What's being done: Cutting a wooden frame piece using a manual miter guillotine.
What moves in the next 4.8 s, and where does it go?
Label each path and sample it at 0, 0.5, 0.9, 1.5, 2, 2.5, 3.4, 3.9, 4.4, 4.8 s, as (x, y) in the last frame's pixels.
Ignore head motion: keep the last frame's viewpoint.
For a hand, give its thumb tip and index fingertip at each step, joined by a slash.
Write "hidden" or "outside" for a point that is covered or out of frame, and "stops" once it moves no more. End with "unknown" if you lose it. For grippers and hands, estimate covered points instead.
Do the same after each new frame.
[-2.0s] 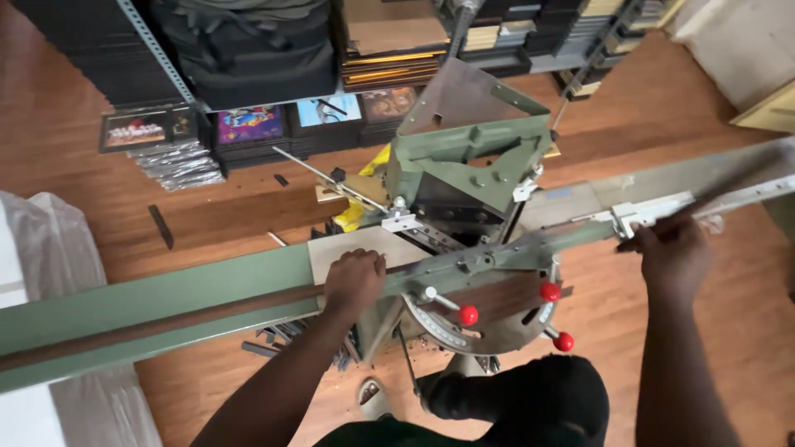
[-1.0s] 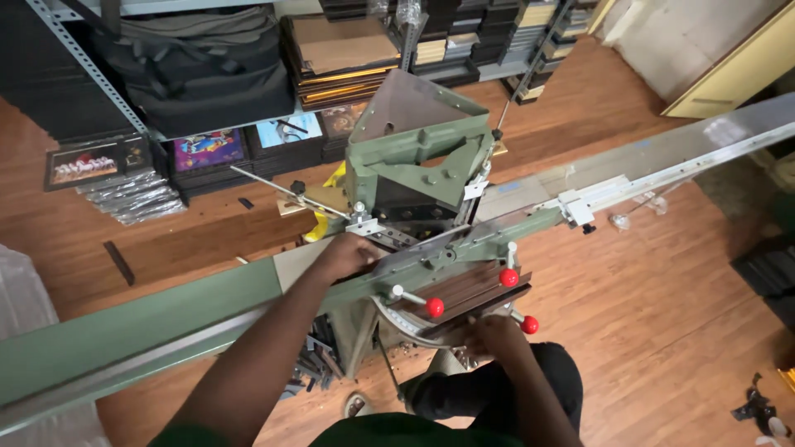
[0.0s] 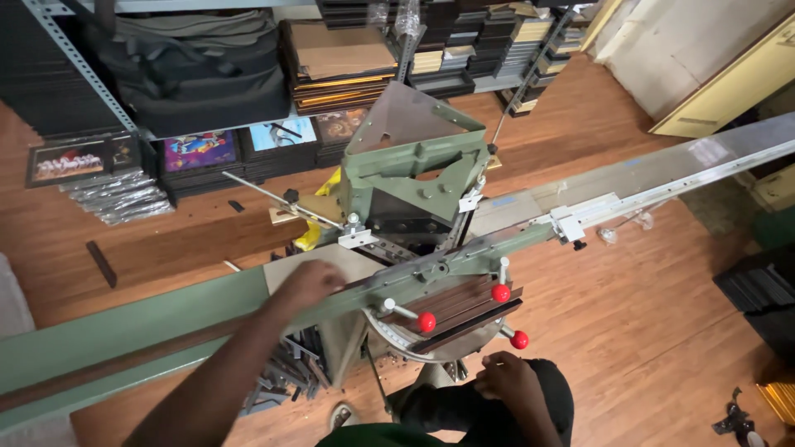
long brown wooden moulding strip: (236, 325) (226, 322) (216, 320) (220, 322) (217, 320) (211, 326) (202, 315) (190, 312) (206, 310) (191, 324)
short mitered wooden piece: hidden hidden hidden hidden hidden hidden (480, 233) (481, 232) (501, 316) (470, 321)
metal lever with red knob: (518, 339) (512, 336) (510, 333) (512, 336) (518, 322) (517, 309) (514, 325) stops
left hand: (339, 289)/(344, 283) (333, 289)/(338, 284) (330, 286)/(332, 284) (330, 290)/(332, 288) (330, 291)/(332, 289) (324, 292)/(327, 291) (338, 262)/(327, 270) (336, 260)/(328, 269) (340, 257)/(332, 264) (308, 283)/(313, 281)
right hand: (487, 360)/(483, 365) (501, 338)/(508, 329) (502, 322)/(504, 324) (500, 323)/(502, 323) (501, 319)/(505, 314) (496, 313)/(503, 306) (534, 242)/(526, 227) (513, 220)/(510, 214) (483, 327)/(480, 323) (457, 333)/(456, 335)

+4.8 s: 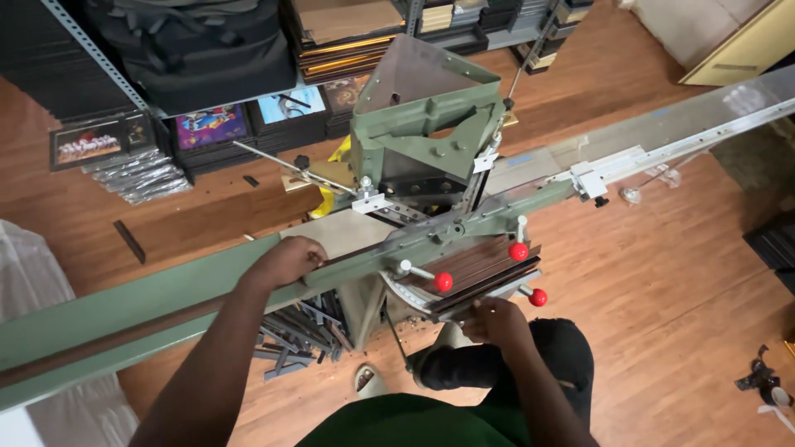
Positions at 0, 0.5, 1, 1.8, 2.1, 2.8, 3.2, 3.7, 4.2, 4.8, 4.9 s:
long brown wooden moulding strip: (205, 309) (231, 301) (251, 295) (240, 293) (247, 291) (245, 289) (259, 288) (262, 288) (268, 282) (279, 279) (278, 278)
short mitered wooden piece: (487, 297) (473, 257) stops
metal lever with red knob: (537, 297) (537, 297) (537, 297) (529, 300) (531, 296) (523, 297) (533, 282) (531, 290) (535, 271) stops
left hand: (319, 264)/(324, 262) (368, 250)/(377, 242) (363, 253)/(366, 249) (361, 252)/(363, 248) (359, 257)/(357, 252) (359, 252)/(357, 249) stops
right hand: (474, 309)/(473, 311) (475, 309)/(476, 310) (506, 329)/(501, 333) (508, 294)/(517, 292) (507, 289)/(516, 288) (513, 290)/(518, 293) (507, 282)/(512, 275) (510, 282)/(516, 279) (514, 277)/(516, 266) stops

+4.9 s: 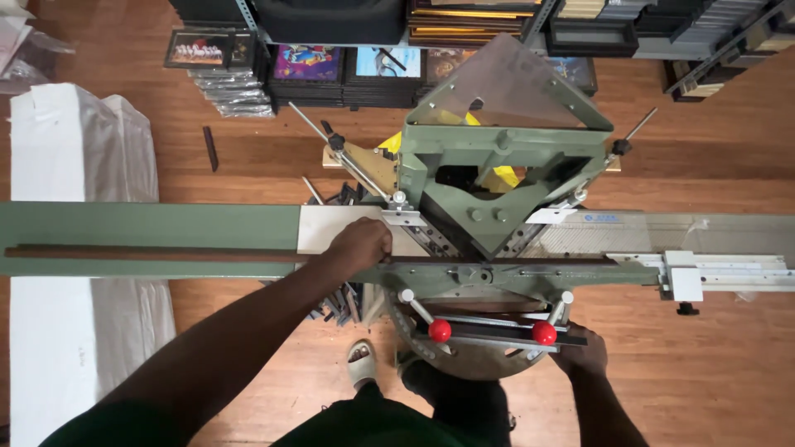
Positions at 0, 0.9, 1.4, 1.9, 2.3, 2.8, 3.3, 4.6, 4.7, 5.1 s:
long brown wooden moulding strip: (292, 257) (247, 263) (236, 258) (245, 267) (254, 266) (230, 266) (291, 264) (403, 262) stops
short mitered wooden piece: hidden (584, 252) (584, 261) (791, 281) (526, 373) (514, 348) (520, 346) stops
metal lever with red knob: (576, 348) (575, 383) (575, 383) (575, 383) (575, 383) (575, 383) (575, 383) (588, 360) (586, 364) (585, 367)
left hand: (380, 251)/(383, 251) (408, 247)/(391, 252) (408, 247)/(397, 249) (407, 249)/(398, 252) (406, 249)/(396, 252) (363, 257)/(368, 255) (389, 256)/(393, 250) (407, 260)/(408, 258) stops
right hand: (544, 339)/(555, 327) (603, 359)/(621, 349) (619, 264)/(595, 248) (690, 266)/(711, 269) (507, 368)/(492, 369) (483, 350)/(481, 348) (520, 389)/(511, 400) (564, 346)/(574, 351) (565, 347)/(575, 354) (566, 352)/(574, 355)

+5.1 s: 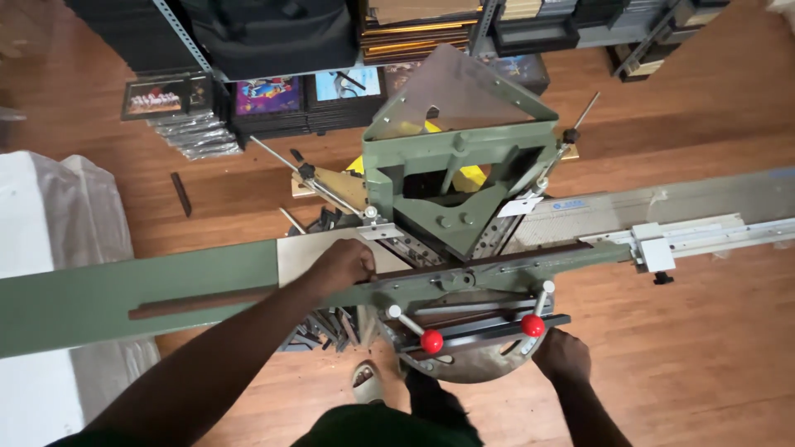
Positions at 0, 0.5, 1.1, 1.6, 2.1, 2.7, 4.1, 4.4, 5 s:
long brown wooden moulding strip: (365, 278) (366, 279) (369, 280) (294, 286) (287, 273) (287, 269) (377, 251) (431, 244) (449, 240)
short mitered wooden piece: hidden hidden hidden (548, 243) (536, 237) (709, 290) (474, 329) stops
metal lever with red knob: (556, 353) (559, 351) (569, 336) (553, 365) (546, 354) stops
left hand: (368, 272)/(370, 271) (367, 275)/(371, 273) (370, 275)/(369, 275) (372, 272)/(373, 271) (374, 246)/(367, 249) (374, 241)/(368, 245) (342, 258)/(352, 253) (354, 256)/(361, 254) (376, 249)/(383, 244)
right hand: (539, 341)/(548, 342) (537, 339)/(549, 339) (544, 328)/(552, 326) (536, 358)/(549, 348) (574, 240)/(559, 214) (622, 284)/(635, 290) (520, 386)/(513, 390) (505, 378)/(502, 380) (527, 351)/(538, 343)

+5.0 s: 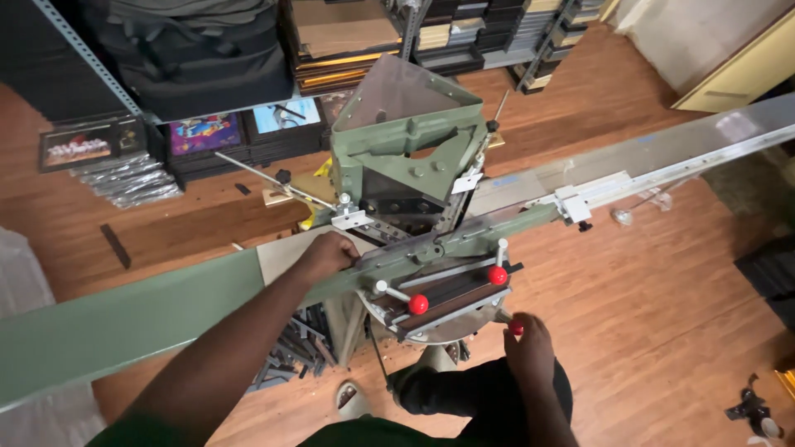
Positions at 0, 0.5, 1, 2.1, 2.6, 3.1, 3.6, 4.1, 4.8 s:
long brown wooden moulding strip: (416, 243) (408, 250) (406, 253) (410, 257) (407, 260) (407, 257) (408, 259) (394, 264) (394, 264)
short mitered wooden piece: hidden hidden hidden hidden hidden hidden hidden (487, 214) (478, 237)
metal lever with red knob: (517, 327) (513, 319) (515, 325) (521, 313) (522, 316) (519, 310) (524, 308) (521, 300) (517, 303)
left hand: (349, 264)/(355, 259) (340, 270)/(345, 267) (345, 274)/(343, 269) (335, 254)/(340, 265) (340, 270)/(341, 272) (340, 273)/(343, 272) (340, 278)/(344, 276) (494, 194)/(494, 194) (491, 220)/(489, 220)
right hand: (505, 328)/(512, 319) (502, 311)/(507, 318) (505, 317)/(509, 323) (505, 313)/(510, 309) (505, 318)/(510, 313) (501, 308)/(503, 299) (504, 300)/(504, 296) (507, 295)/(503, 286) (503, 296)/(499, 287)

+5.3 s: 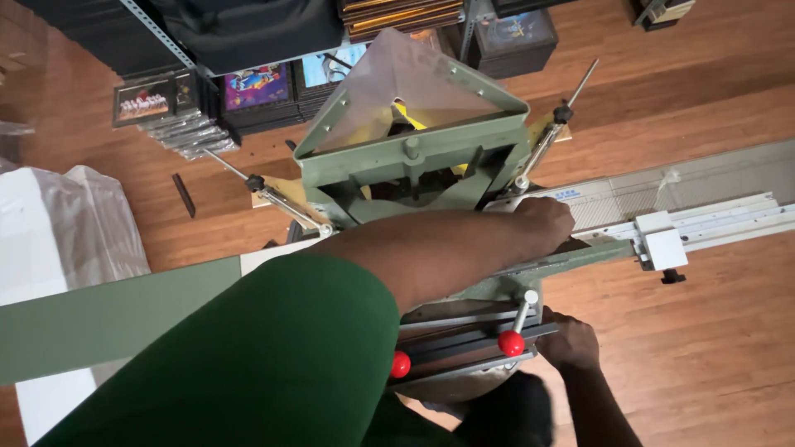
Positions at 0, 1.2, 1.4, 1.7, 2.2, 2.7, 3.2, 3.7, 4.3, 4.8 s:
long brown wooden moulding strip: (402, 280) (402, 280) (402, 280) (402, 280) (402, 280) (350, 269) (467, 241) (486, 234) (492, 237) (534, 220)
short mitered wooden piece: (522, 261) (606, 149) (657, 156) (494, 408) (480, 368) (479, 347) (474, 355) (469, 349) stops
metal lever with red knob: (564, 339) (530, 360) (531, 362) (531, 387) (536, 375) (536, 375) (536, 375) (536, 375) (536, 375) (539, 362)
left hand: (556, 234)/(557, 231) (603, 153)/(602, 149) (634, 202)/(626, 187) outside/(457, 436) (304, 408)/(321, 392) (273, 286)/(282, 279) (375, 264)/(387, 259) (382, 260)/(394, 249) (370, 252)/(377, 251) (553, 194)/(563, 191)
right hand: (541, 330)/(544, 317) (518, 362)/(523, 360) (516, 365)/(522, 359) (511, 431)/(506, 420) (461, 389)/(459, 392) (479, 361)/(462, 377) (470, 371)/(459, 392) (458, 389)/(448, 404) (507, 388)/(497, 400) (524, 358)/(534, 349)

